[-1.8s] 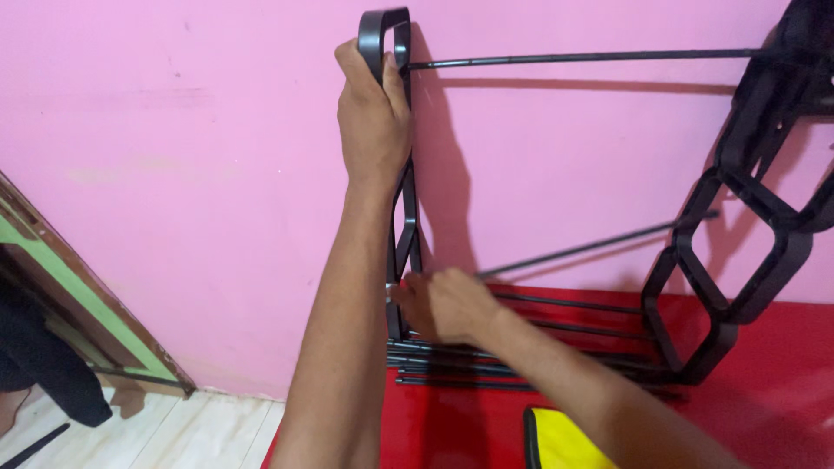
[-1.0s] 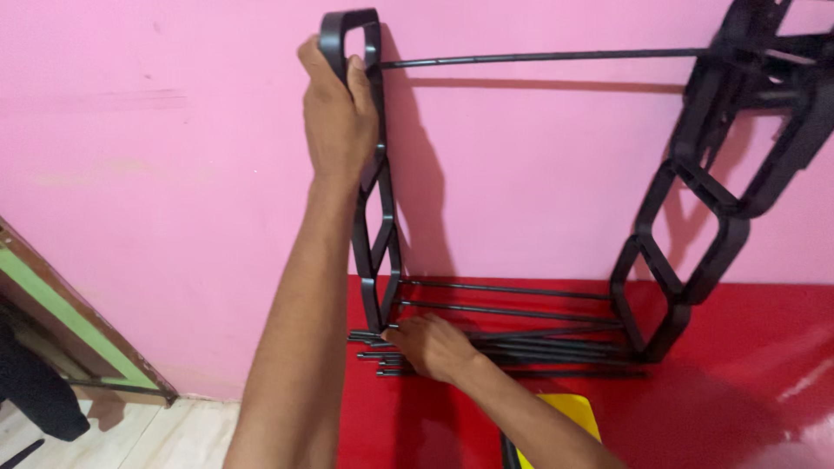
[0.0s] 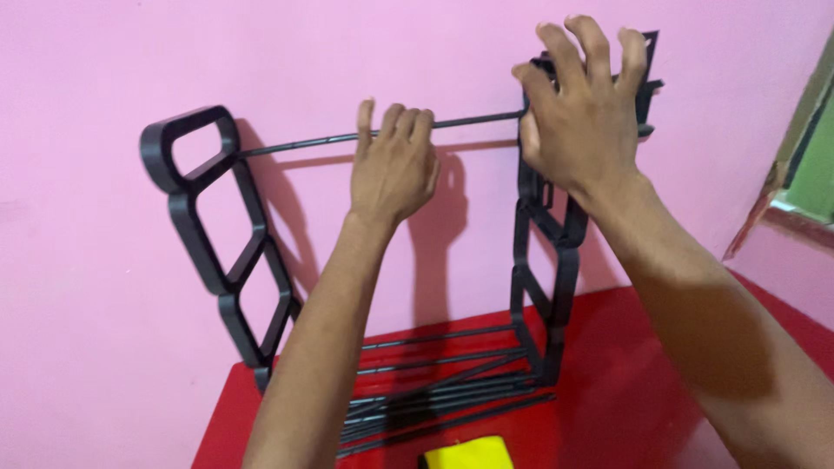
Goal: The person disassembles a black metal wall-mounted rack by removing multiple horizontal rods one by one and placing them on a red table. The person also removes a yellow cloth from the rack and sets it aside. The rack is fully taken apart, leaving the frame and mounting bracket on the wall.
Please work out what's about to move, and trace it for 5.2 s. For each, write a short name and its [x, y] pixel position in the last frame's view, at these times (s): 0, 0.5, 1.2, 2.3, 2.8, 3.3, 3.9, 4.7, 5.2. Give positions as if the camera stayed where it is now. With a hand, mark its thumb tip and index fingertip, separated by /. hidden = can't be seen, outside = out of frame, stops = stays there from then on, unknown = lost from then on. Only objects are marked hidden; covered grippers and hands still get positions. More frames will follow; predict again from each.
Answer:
black plastic rack side frame: [241, 267] [241, 267] [241, 267] [241, 267] [241, 267] [241, 267] [210, 269] [211, 268] [223, 267]
thin black metal rod: [384, 133] [383, 124] [363, 129] [382, 133] [393, 131] [393, 131] [410, 124] [412, 142] [396, 262]
left hand: [427, 153]/[425, 119] [519, 113]/[520, 104] [511, 113]/[507, 111] [507, 152]/[522, 110] [477, 160]/[496, 94] [200, 184]/[119, 155] [181, 179]/[160, 167] [174, 184]/[154, 170] [198, 197]/[172, 184]
right hand: [545, 111]/[528, 83] [573, 69]/[556, 63] [576, 72]/[558, 71] [591, 70]/[569, 69] [582, 69]/[567, 61] [385, 131]/[372, 105] [247, 147]/[247, 132] [244, 177]/[251, 157] [261, 359]/[242, 342]

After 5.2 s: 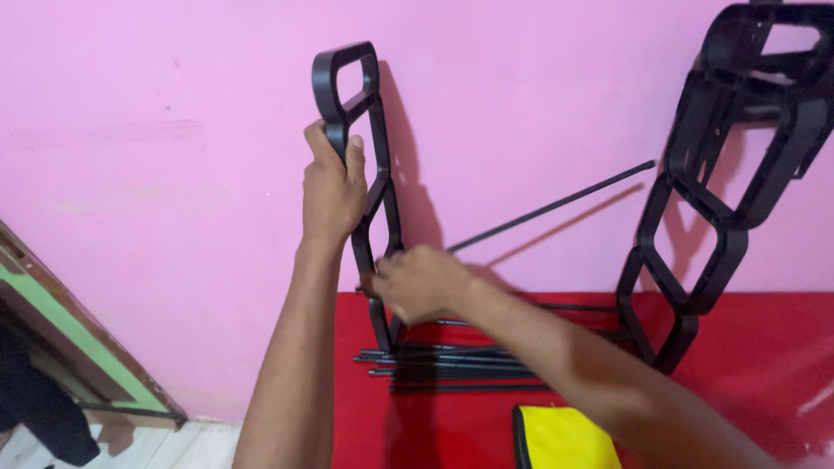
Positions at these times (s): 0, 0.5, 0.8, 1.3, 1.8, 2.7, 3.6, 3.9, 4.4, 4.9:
black plastic rack side frame: [366, 208] [377, 210] [381, 208] [381, 203] [380, 203] [379, 203] [382, 201] [380, 199] [387, 199] [391, 205]
thin black metal rod: [508, 225] [503, 354] [514, 350] hidden hidden hidden hidden hidden hidden hidden
left hand: [355, 140]/[332, 126] [390, 257]/[356, 221] [397, 297]/[374, 267] [404, 333]/[388, 315] [406, 341]/[397, 334] [407, 342]/[395, 338] [403, 349]/[395, 339] [403, 349]/[394, 339] [398, 354]/[394, 332] [388, 349]/[381, 325]
right hand: [386, 297]/[371, 279] [372, 393]/[370, 382] [396, 373]/[393, 356] [478, 347]/[469, 333] [499, 361]/[481, 348] [473, 359]/[481, 358] [410, 344]/[412, 331] [411, 345]/[412, 333] [423, 355]/[425, 344] [485, 355]/[480, 333]

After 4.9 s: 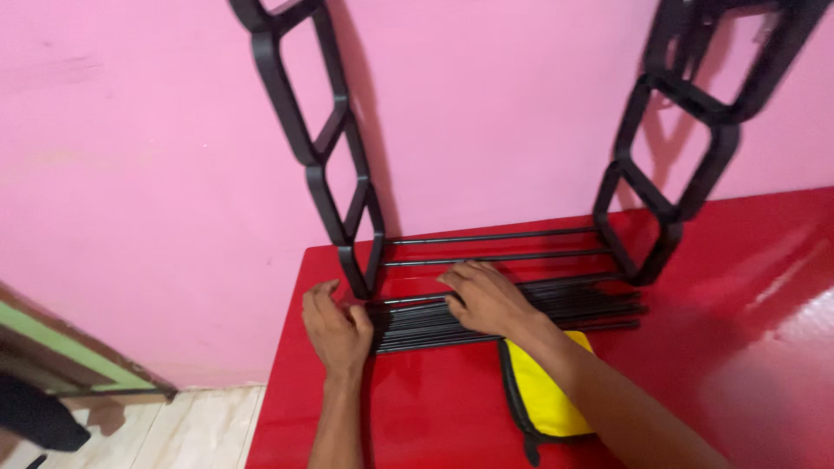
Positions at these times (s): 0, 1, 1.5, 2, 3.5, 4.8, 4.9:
black plastic rack side frame: [688, 99] [662, 112] [656, 110] [657, 110] [660, 108] [667, 105] [672, 102]
left hand: [347, 305]/[336, 282] [603, 287]/[596, 270] [609, 287]/[599, 274] [603, 284]/[594, 279] [599, 255]/[592, 245] [593, 258]/[580, 249] [593, 257]/[581, 249]
right hand: [450, 299]/[444, 278] [623, 294]/[630, 257] [624, 300]/[620, 263] [622, 294]/[621, 266] [621, 292]/[622, 256] [637, 282]/[638, 253] [636, 283]/[637, 253]

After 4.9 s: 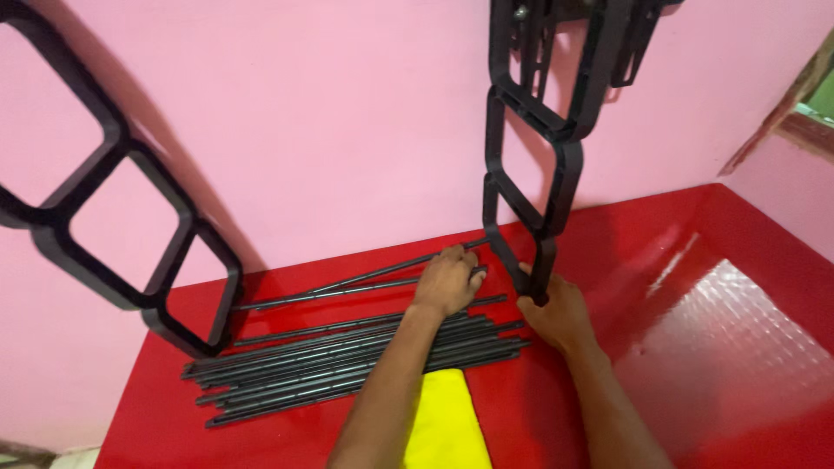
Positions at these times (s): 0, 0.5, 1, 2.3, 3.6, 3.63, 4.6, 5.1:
black plastic rack side frame: [85, 182] [85, 182] [85, 182] [85, 182] [114, 176] [116, 177] [137, 170] [142, 174]
left hand: [483, 274]/[474, 265] [472, 254]/[466, 240] [488, 243]/[481, 239] [195, 302]/[111, 307] [194, 308]/[170, 302] [197, 308]/[173, 303] [224, 326]/[219, 316] [208, 329]/[210, 326]
right hand: [524, 298]/[525, 266] [524, 286]/[526, 266] [521, 285]/[522, 269] [525, 277]/[533, 264] [522, 280]/[535, 269] [522, 279]/[536, 268] [320, 328]/[310, 314] [239, 312]/[243, 300]

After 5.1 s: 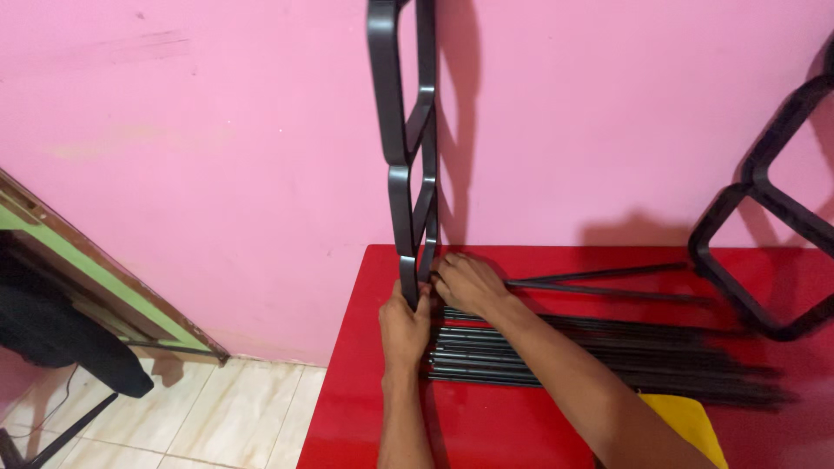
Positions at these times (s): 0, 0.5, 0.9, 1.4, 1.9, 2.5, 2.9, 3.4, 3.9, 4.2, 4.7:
black plastic rack side frame: [413, 137] [414, 133] [396, 130] [412, 127] [426, 116] [622, 109] [638, 114] [760, 92] [649, 123] [588, 123] [507, 179]
thin black metal rod: [567, 276] [578, 283] [577, 289] [588, 313] hidden hidden hidden hidden hidden hidden hidden
thin black metal rod: [573, 289] [585, 289] [589, 310] [593, 322] hidden hidden hidden hidden hidden hidden hidden
left hand: [425, 288]/[423, 286] [422, 286]/[420, 286] [421, 283]/[414, 287] [429, 281]/[419, 284] [441, 274]/[429, 279] [508, 290]/[502, 282] [598, 320]/[558, 297] [591, 337]/[561, 301] [587, 343]/[562, 307] stops
right hand: [436, 279]/[437, 268] [437, 281]/[444, 277] [466, 298]/[471, 280] [488, 313]/[484, 308] [490, 316]/[489, 296] [569, 211]/[584, 184] [641, 229]/[651, 195] [768, 209]/[792, 162] [692, 180]/[706, 148] [642, 170]/[648, 147] [580, 149]/[554, 110]

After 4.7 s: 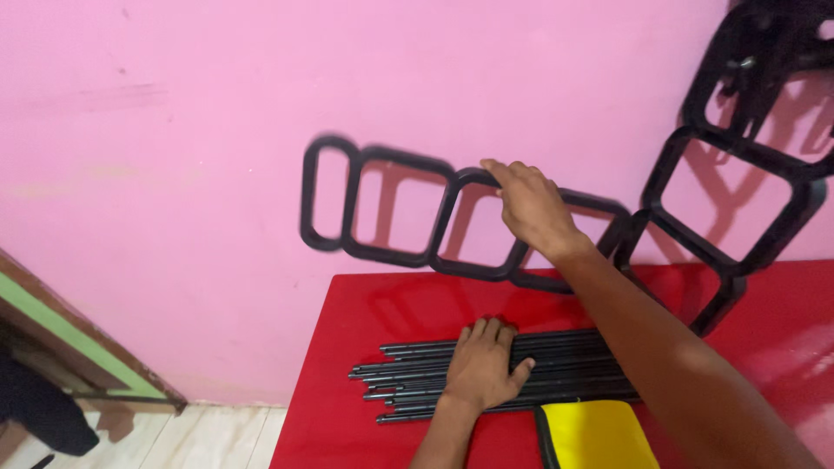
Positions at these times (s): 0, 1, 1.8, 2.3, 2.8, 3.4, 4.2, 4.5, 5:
black plastic rack side frame: [450, 219] [470, 237] [465, 246] stops
black plastic rack side frame: [749, 154] [749, 154] [749, 154] [749, 154] [749, 154] [739, 151] [512, 222] [478, 237] [476, 258]
left hand: [530, 364]/[512, 331] [533, 366]/[514, 331] [534, 363]/[515, 329] [536, 363]/[514, 329] [530, 360]/[516, 327] [529, 363]/[515, 332] [536, 389]/[506, 339] [534, 393]/[505, 343] [457, 336]/[453, 340]
right hand: [509, 192]/[484, 159] [497, 211]/[485, 198] [503, 216]/[499, 200] [498, 220]/[498, 193] [677, 246]/[693, 231] [737, 239]/[752, 218] [532, 284]/[528, 277] [499, 293]/[489, 283] [483, 314]/[482, 296]

